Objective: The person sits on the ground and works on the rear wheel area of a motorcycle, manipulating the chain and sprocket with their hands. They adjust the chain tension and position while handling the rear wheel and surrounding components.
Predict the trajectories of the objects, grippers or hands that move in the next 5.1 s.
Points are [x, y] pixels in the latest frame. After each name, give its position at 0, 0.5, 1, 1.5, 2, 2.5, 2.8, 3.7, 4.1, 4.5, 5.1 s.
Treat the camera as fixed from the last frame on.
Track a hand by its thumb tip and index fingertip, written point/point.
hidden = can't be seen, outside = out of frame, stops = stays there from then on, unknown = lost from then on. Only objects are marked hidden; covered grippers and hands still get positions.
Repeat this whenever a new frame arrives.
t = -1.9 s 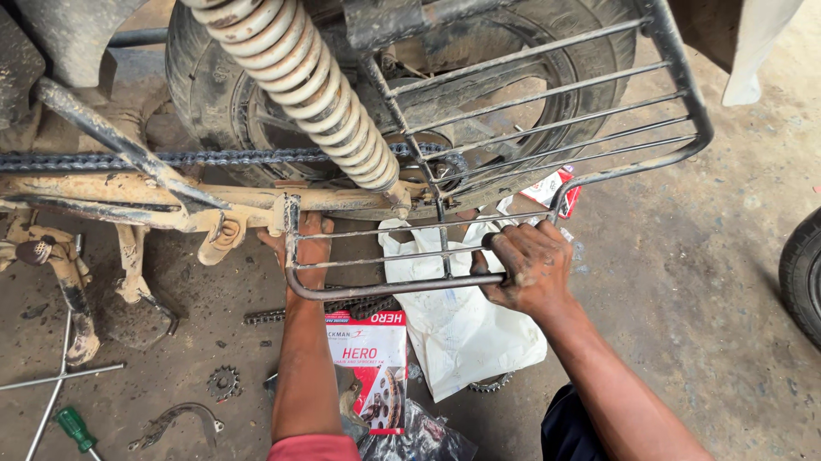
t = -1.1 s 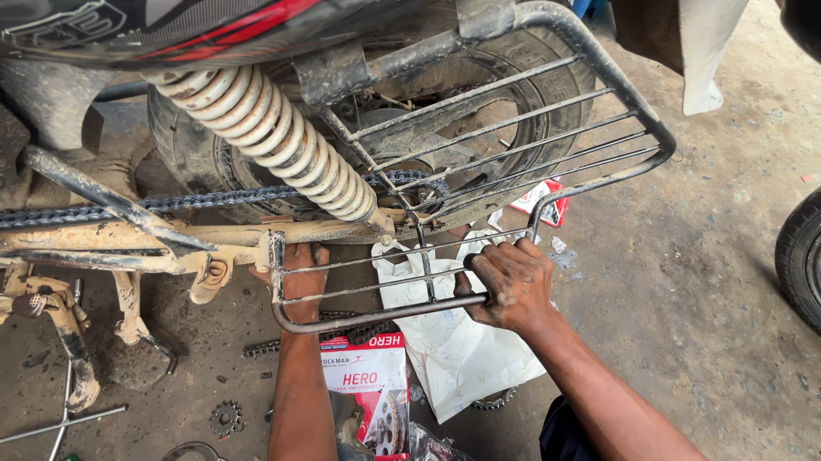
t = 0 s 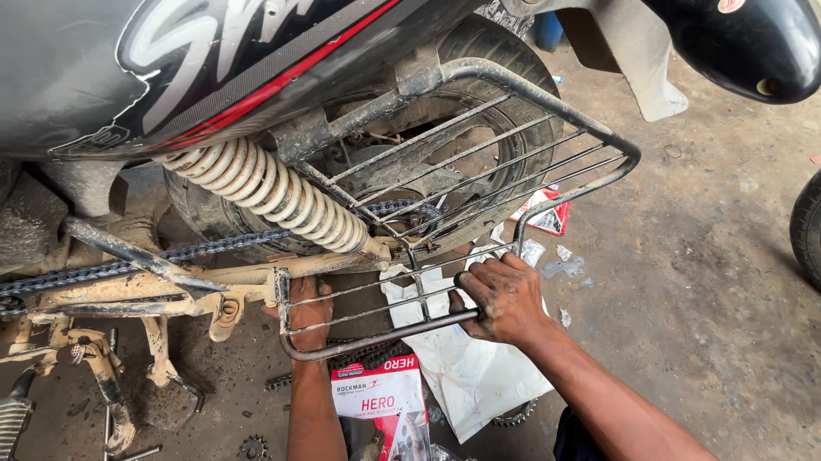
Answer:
left hand: [327, 277]/[309, 258] [326, 271]/[314, 257] [326, 279]/[312, 259] [324, 277]/[317, 271] [324, 280]/[315, 266] [328, 278]/[317, 263] [328, 276]/[316, 260] [306, 298]/[312, 288] [299, 299]/[304, 285] [305, 295]/[319, 287] [315, 297]/[321, 293]

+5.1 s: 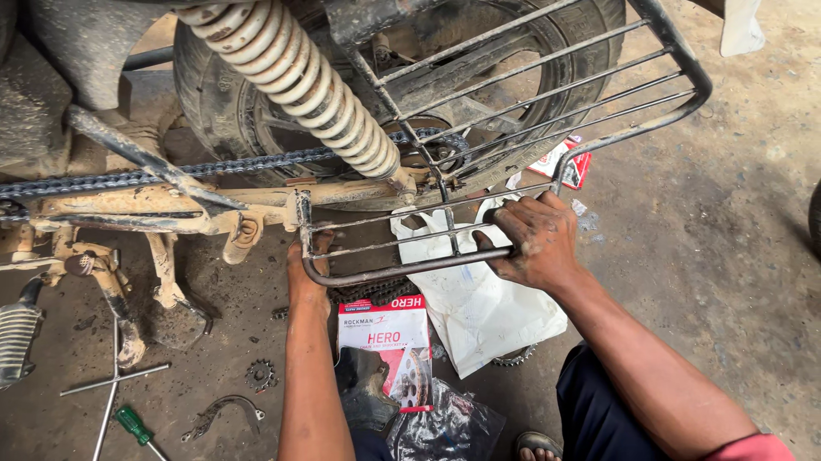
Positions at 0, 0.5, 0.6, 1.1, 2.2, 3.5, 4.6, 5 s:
left hand: [327, 233]/[332, 229] [328, 232]/[330, 233] [328, 231]/[329, 232] [326, 233]/[328, 231] [331, 230]/[332, 229] [330, 240]/[333, 238] [333, 249]/[335, 244] [336, 248]/[338, 245]

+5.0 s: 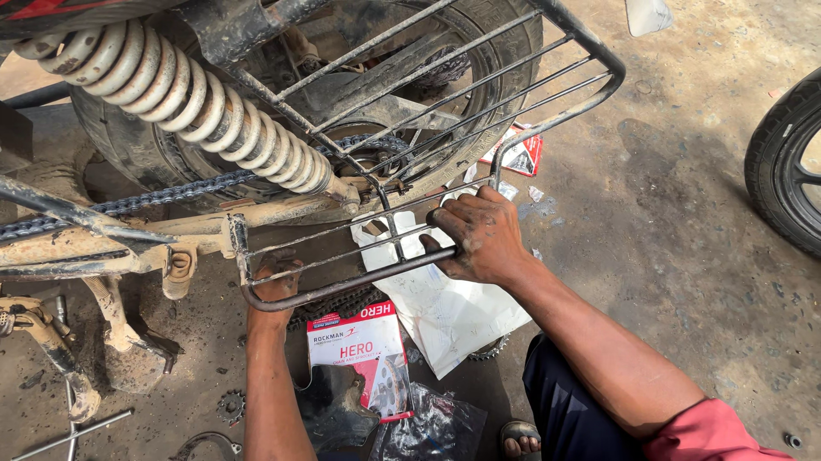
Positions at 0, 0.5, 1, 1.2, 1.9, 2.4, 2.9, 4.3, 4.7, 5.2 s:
blue-black motorcycle drive chain: [154, 197] [155, 196] [154, 198] [153, 197] [153, 197] [159, 196] [160, 195] [162, 196] [161, 197] [175, 198]
left hand: [295, 263]/[298, 259] [299, 262]/[295, 256] [301, 264]/[295, 256] [300, 265]/[296, 257] [303, 267]/[297, 255] [304, 267]/[296, 254] [292, 261]/[292, 253] [294, 261]/[291, 257] [285, 262]/[282, 257] [277, 257]/[282, 253]
right hand: [427, 237]/[435, 224] [424, 242]/[432, 224] [425, 246]/[434, 226] [425, 245]/[435, 226] [425, 245]/[434, 224] [426, 241]/[439, 227] [427, 239]/[442, 227] [425, 240]/[439, 228] [422, 244]/[436, 227] [392, 270]/[391, 236]

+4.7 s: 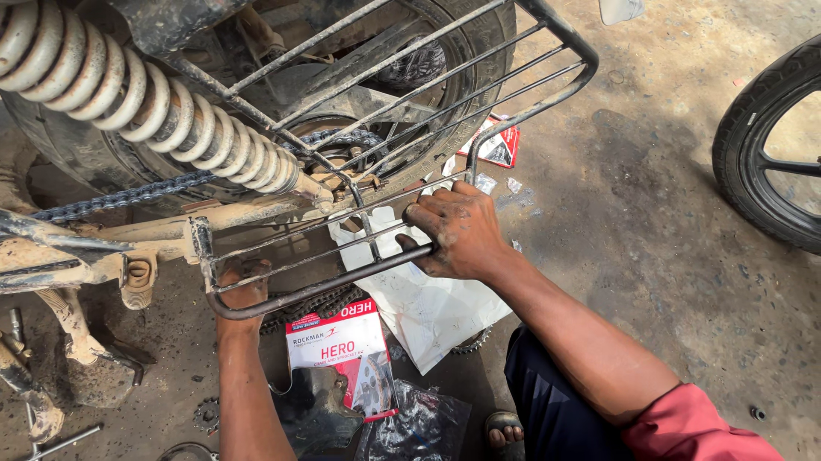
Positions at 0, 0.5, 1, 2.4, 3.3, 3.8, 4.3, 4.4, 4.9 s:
blue-black motorcycle drive chain: [122, 199] [138, 199] [108, 203] [107, 202] [101, 202] [105, 201] stops
left hand: [261, 263]/[257, 258] [252, 258]/[257, 254] [237, 256]/[222, 239] [241, 240]/[237, 244] [223, 262]/[212, 255] [222, 257]/[210, 248] [233, 249]/[226, 245] stops
right hand: [401, 241]/[415, 223] [370, 268]/[369, 234] [380, 272]/[376, 225] [398, 270]/[383, 232] [392, 263]/[381, 232] [389, 260]/[383, 232] stops

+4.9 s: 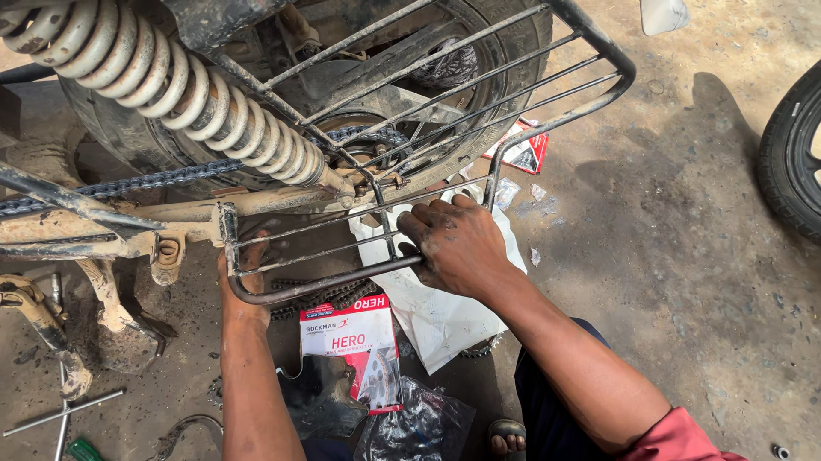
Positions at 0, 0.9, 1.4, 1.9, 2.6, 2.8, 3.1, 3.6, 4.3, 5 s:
blue-black motorcycle drive chain: [154, 179] [157, 183] [324, 144] [339, 147] [360, 151] [320, 144] [145, 183] [143, 186] [149, 182] [195, 159]
left hand: [264, 234]/[262, 228] [272, 244]/[266, 235] [290, 238]/[282, 224] unknown
right hand: [407, 254]/[411, 229] [414, 265]/[401, 226] [392, 268]/[377, 233] [369, 249]/[354, 225] [378, 256]/[369, 230] [401, 260]/[385, 228] [409, 257]/[414, 235] [411, 258]/[410, 232] [419, 256]/[416, 227] [424, 239]/[424, 217]

